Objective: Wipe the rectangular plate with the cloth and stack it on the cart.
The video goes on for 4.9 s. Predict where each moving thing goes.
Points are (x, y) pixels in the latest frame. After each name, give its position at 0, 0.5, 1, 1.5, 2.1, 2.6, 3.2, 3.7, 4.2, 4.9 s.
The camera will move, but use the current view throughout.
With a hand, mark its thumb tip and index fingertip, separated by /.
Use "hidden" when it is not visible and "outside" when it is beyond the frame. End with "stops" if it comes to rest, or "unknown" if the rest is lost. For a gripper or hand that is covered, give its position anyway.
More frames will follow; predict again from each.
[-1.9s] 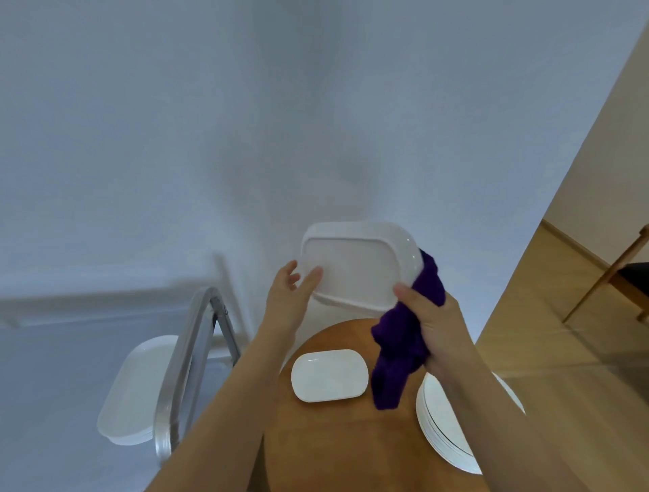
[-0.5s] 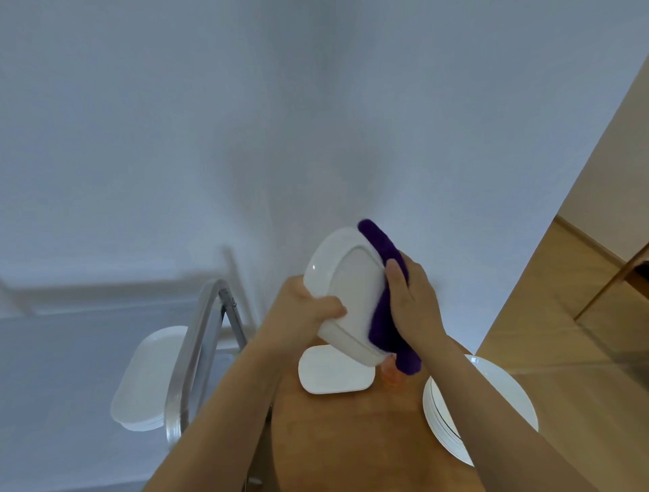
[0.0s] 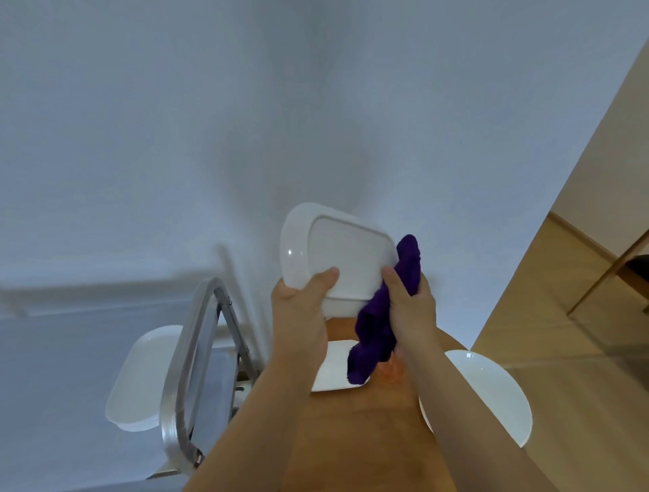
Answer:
purple cloth: (380, 317) (406, 272) (362, 282) (338, 282) (354, 346) (371, 326) (419, 273) (350, 289) (291, 331) (269, 341)
white rectangular plate: (340, 260) (347, 311) (334, 283) (329, 277) (349, 255) (354, 268) (343, 312) (322, 306) (283, 292) (137, 344)
left hand: (347, 273)/(344, 258) (344, 287)/(353, 284) (326, 263)/(334, 260) (324, 273)/(349, 287) (346, 268)/(358, 290) (368, 306)/(357, 283) (291, 297)/(306, 290) (289, 279)/(308, 275) (230, 284)/(246, 282) (74, 359)/(90, 358)
right hand: (385, 264)/(394, 260) (380, 255)/(379, 236) (361, 288)/(363, 257) (341, 283)/(340, 248) (364, 270)/(349, 278) (371, 258)/(359, 248) (399, 265)/(401, 261) (317, 292)/(322, 259) (271, 373)/(268, 359) (274, 302)/(274, 302)

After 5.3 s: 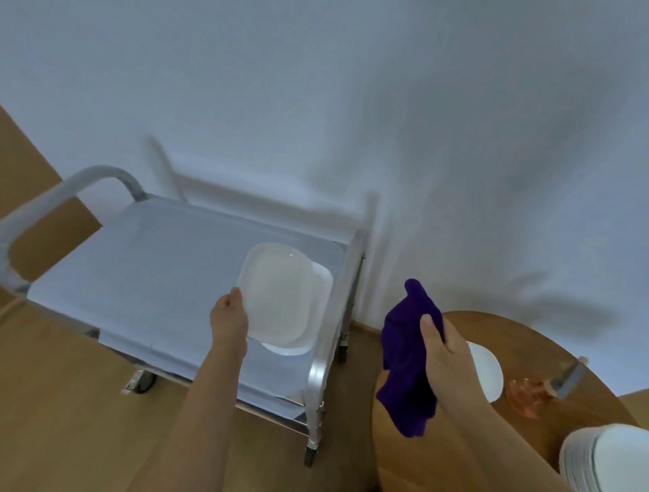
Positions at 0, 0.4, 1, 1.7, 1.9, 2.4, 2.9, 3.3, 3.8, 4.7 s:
purple cloth: (408, 360) (398, 367) (409, 377) (479, 423) (484, 430) (499, 426) (520, 429) (568, 430) (573, 387) (591, 439)
white rectangular plate: (277, 293) (294, 304) stops
white rectangular plate: (477, 369) (477, 369) (477, 369) (477, 369) (477, 369) (468, 358) (475, 358) (513, 366) (609, 412) (586, 404)
left hand: (233, 287)/(247, 297) (254, 300)/(261, 307) (260, 293)/(252, 286) (416, 366)/(410, 369) (417, 361)/(409, 370) (414, 361)/(412, 374) (428, 357)/(419, 346) (438, 335)/(447, 339) (510, 347)/(522, 362) (498, 300)/(511, 322)
right hand: (423, 314)/(414, 322) (409, 328)/(400, 339) (424, 339)/(414, 349) (491, 397)/(479, 400) (490, 410)/(482, 409) (503, 410)/(496, 415) (531, 406)/(521, 411) (588, 388)/(574, 391) (545, 351)/(544, 338) outside/(590, 445)

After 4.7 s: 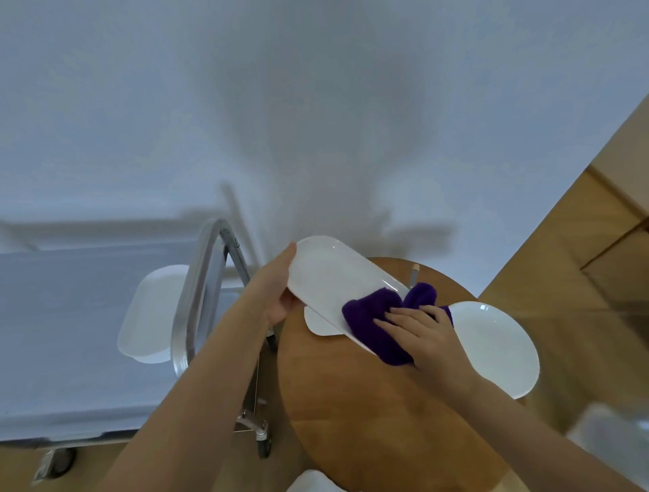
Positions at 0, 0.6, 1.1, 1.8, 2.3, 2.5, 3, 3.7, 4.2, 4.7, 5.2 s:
purple cloth: (383, 320) (436, 357) (373, 343) (413, 288) (342, 261) (339, 285) (390, 282) (375, 295) (413, 314) (388, 351) (403, 367)
white rectangular plate: (350, 294) (356, 312) (378, 266) (363, 327) (346, 308) (326, 286) (366, 309) (338, 261) (358, 288) (364, 285) (355, 289)
left hand: (295, 240)/(315, 255) (318, 292)/(325, 275) (354, 277)/(344, 268) (344, 283)/(358, 289) (304, 229)/(339, 255) (287, 229)/(326, 254) (357, 251)/(372, 273) (321, 242)/(344, 249) (315, 246)/(351, 246) (412, 303)/(396, 256) (309, 264)/(270, 248)
right hand: (388, 360)/(379, 323) (416, 289)/(398, 292) (392, 282)/(369, 287) (397, 257)/(391, 247) (330, 265)/(325, 231) (322, 300)/(321, 262) (375, 220)/(356, 221) (368, 284)/(371, 270) (395, 289)/(391, 272) (418, 266)/(377, 264) (406, 283)/(398, 280)

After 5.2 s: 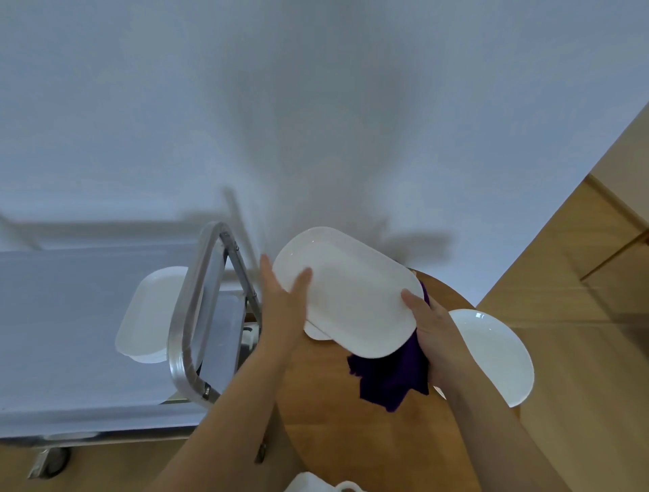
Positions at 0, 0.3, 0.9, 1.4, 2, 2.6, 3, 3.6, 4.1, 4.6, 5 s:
purple cloth: (393, 370) (418, 350) (375, 296) (339, 329) (349, 337) (291, 331) (271, 336) (274, 335) (277, 335) (294, 339) (351, 356)
white rectangular plate: (348, 292) (339, 305) (355, 298) (319, 294) (278, 296) (119, 312) (138, 323) (144, 318) (156, 310) stops
left hand: (304, 267)/(267, 251) (289, 276)/(297, 279) (333, 287)/(348, 279) (267, 273)/(291, 272) (213, 285)/(236, 273) (40, 342)/(59, 342) (93, 343)/(104, 352) (112, 357)/(139, 369) (161, 340)/(171, 357) (174, 310)/(183, 332) (305, 336)/(300, 342)
right hand: (399, 288)/(391, 285) (404, 290)/(406, 294) (360, 287)/(371, 274) (319, 351)/(309, 320) (361, 305)/(350, 310) (305, 300)/(295, 306) (282, 306)/(272, 313) (286, 308)/(276, 313) (287, 309)/(278, 312) (305, 315)/(296, 319) (365, 339)/(358, 341)

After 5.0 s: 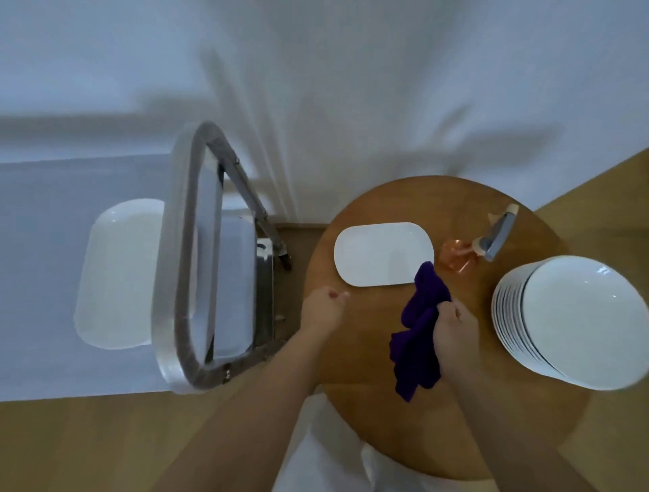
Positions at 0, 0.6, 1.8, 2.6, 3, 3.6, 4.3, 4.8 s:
purple cloth: (419, 333) (428, 329) (506, 354) (465, 369) (486, 374) (485, 392) (484, 377) (515, 343)
white rectangular plate: (383, 254) (378, 260) (498, 361) (498, 323) (472, 307) (465, 291) (527, 311) (515, 302)
left hand: (345, 289)/(337, 293) (335, 265)/(334, 264) (410, 313)/(423, 319) (397, 269)/(421, 289) (392, 229)/(402, 256) (434, 285)/(439, 286) (417, 297)/(450, 301) (423, 304)/(412, 252)
right hand: (438, 309)/(432, 316) (448, 311)/(441, 316) (482, 331)/(515, 287) (433, 414)/(451, 361) (470, 404)/(485, 372) (480, 416)/(501, 394) (489, 408)/(498, 374) (513, 375)/(531, 349)

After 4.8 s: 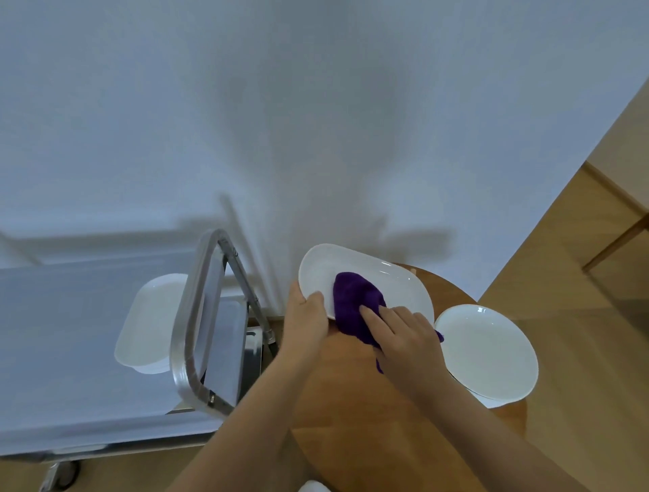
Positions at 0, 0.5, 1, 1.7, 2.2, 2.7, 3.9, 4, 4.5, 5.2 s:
purple cloth: (363, 309) (367, 326) (432, 340) (377, 318) (391, 295) (336, 298) (377, 348) (385, 341) (355, 303) (360, 353)
white rectangular plate: (365, 292) (329, 293) (356, 309) (360, 280) (363, 309) (351, 295) (341, 289) (344, 292) (334, 350) (326, 327)
left hand: (316, 292)/(310, 268) (280, 273)/(289, 263) (316, 301)/(324, 287) (318, 272)/(334, 285) (339, 273)/(361, 291) (310, 274)/(335, 278) (340, 305)/(336, 286) (342, 308)/(345, 291) (338, 333)/(345, 320) (320, 311)/(314, 285)
right hand: (370, 332)/(367, 309) (381, 355)/(370, 317) (423, 306)/(406, 289) (395, 286)/(388, 289) (385, 265)/(374, 243) (332, 309)/(324, 281) (398, 299)/(401, 295) (393, 293)/(394, 285) (341, 280)/(344, 246) (356, 294)/(353, 278)

